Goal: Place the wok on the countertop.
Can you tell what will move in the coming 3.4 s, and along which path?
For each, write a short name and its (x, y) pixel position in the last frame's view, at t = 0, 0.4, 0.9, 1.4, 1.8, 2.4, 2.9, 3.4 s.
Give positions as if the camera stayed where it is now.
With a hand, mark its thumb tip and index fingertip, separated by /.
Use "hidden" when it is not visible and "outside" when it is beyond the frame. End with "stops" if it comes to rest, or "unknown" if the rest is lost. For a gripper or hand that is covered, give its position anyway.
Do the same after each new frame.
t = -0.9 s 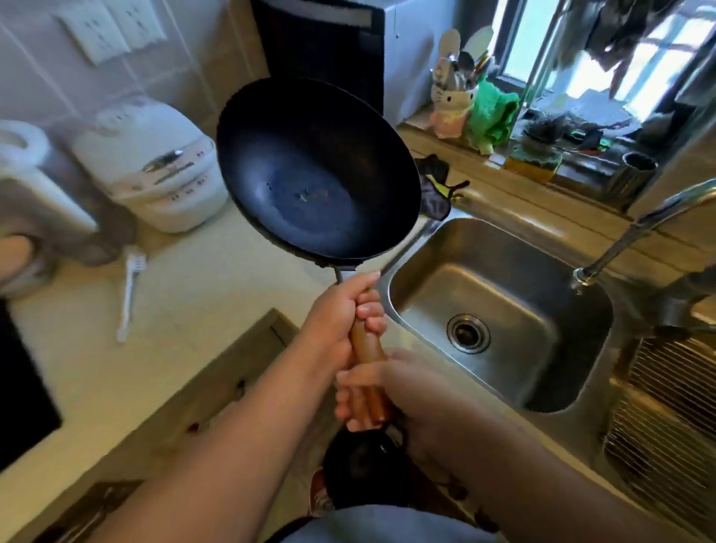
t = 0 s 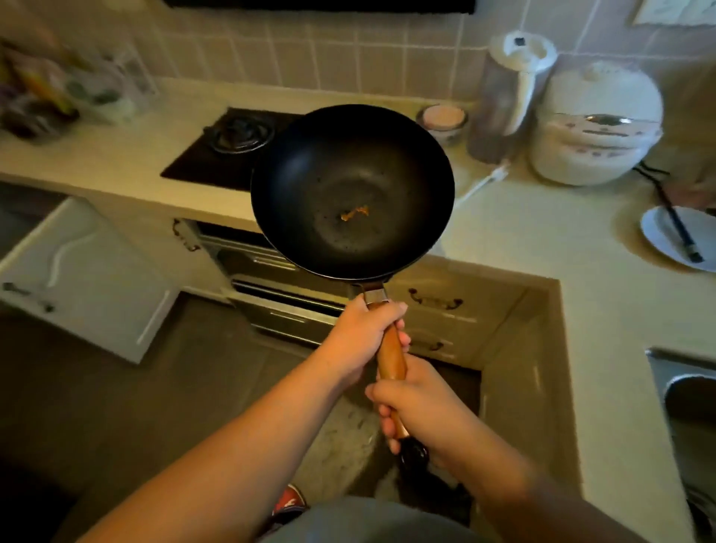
black wok with wooden handle: (354, 199) (113, 228) outside (10, 138) (28, 114) (51, 92) (89, 97) (95, 95)
left hand: (406, 304)/(406, 313) (204, 313)/(203, 321) (83, 283)/(82, 289) (79, 200)/(72, 202) (78, 173)/(77, 178) (67, 148)/(65, 153) (98, 147)/(91, 149) (99, 139)/(97, 146)
right hand: (367, 393)/(364, 390) (165, 401)/(163, 406) (31, 356)/(25, 352) (50, 244)/(41, 239) (31, 199)/(31, 200) (12, 163)/(10, 161) (52, 159)/(47, 158) (50, 147)/(47, 145)

